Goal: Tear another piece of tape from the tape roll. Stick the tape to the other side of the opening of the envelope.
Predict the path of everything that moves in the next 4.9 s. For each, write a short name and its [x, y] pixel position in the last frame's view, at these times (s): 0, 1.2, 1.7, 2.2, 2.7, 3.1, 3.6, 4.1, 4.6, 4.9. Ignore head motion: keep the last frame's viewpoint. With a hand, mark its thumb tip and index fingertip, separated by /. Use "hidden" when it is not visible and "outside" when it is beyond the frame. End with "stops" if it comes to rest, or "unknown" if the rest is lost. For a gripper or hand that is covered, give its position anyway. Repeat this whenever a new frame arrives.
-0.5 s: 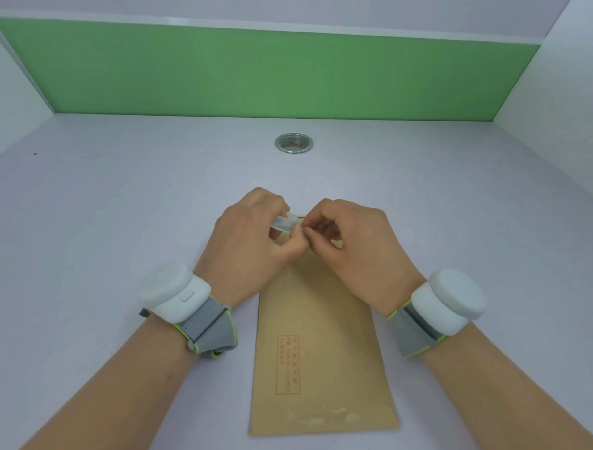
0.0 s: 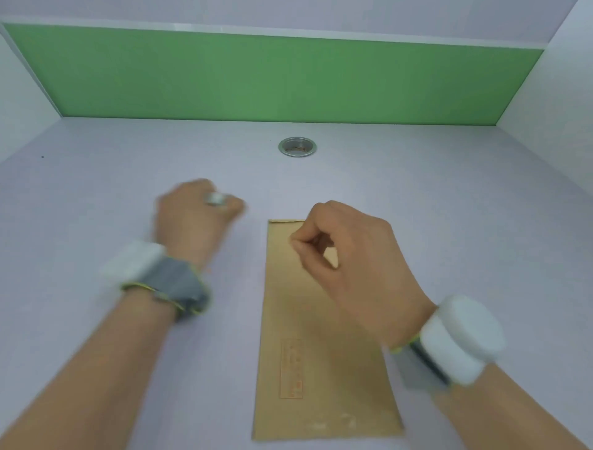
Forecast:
small roll of clear tape: [215, 199] [248, 216] stops
brown paper envelope: [321, 328] [321, 328] [321, 328] [321, 328] [326, 336] [325, 345] [327, 348] [339, 351] [333, 350] [334, 350]
strip of clear tape: [293, 239] [306, 223] [307, 222] [310, 215] [315, 227] [316, 223] [312, 232] stops
left hand: [237, 195]/[220, 211] [304, 213]/[302, 205] [309, 217]/[304, 225] [289, 204]/[286, 213] [297, 217]/[289, 224] [290, 210]/[288, 219] [287, 217]/[285, 228] [289, 227]/[287, 236] stops
right hand: [297, 241]/[299, 244] [316, 222]/[311, 179] [312, 223]/[308, 191] [331, 214]/[330, 216] [336, 218]/[337, 222] [338, 216]/[339, 222] [336, 220]/[339, 220] [340, 226]/[337, 222] stops

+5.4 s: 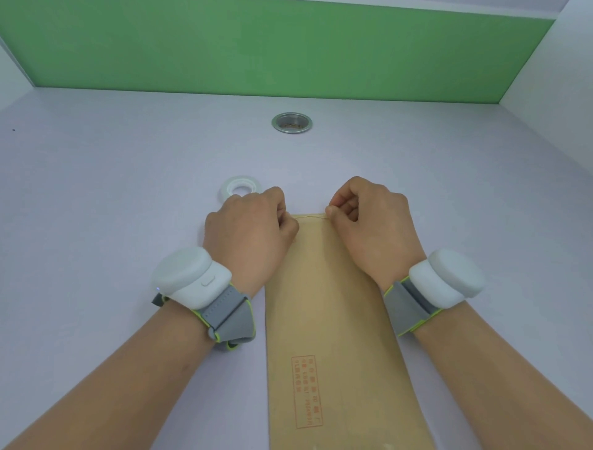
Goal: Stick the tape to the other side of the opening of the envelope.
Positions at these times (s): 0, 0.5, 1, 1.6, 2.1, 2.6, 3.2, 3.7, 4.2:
brown paper envelope: [330, 331] [330, 330] [330, 330] [333, 332] [330, 332] [327, 331] [319, 324] stops
left hand: [286, 208]/[280, 220] [289, 213]/[279, 206] [289, 214]/[284, 208] [277, 215]/[277, 210] [296, 205]/[274, 195] [269, 204]/[279, 196] [257, 189]/[268, 184] [295, 188]/[283, 202] [282, 180]/[246, 204]
right hand: [332, 205]/[331, 205] [331, 206]/[331, 200] [325, 207]/[328, 196] [348, 213]/[328, 197] [347, 214]/[329, 197] [346, 213]/[330, 196] [357, 206]/[335, 190] [313, 195]/[313, 190] [308, 196]/[309, 197]

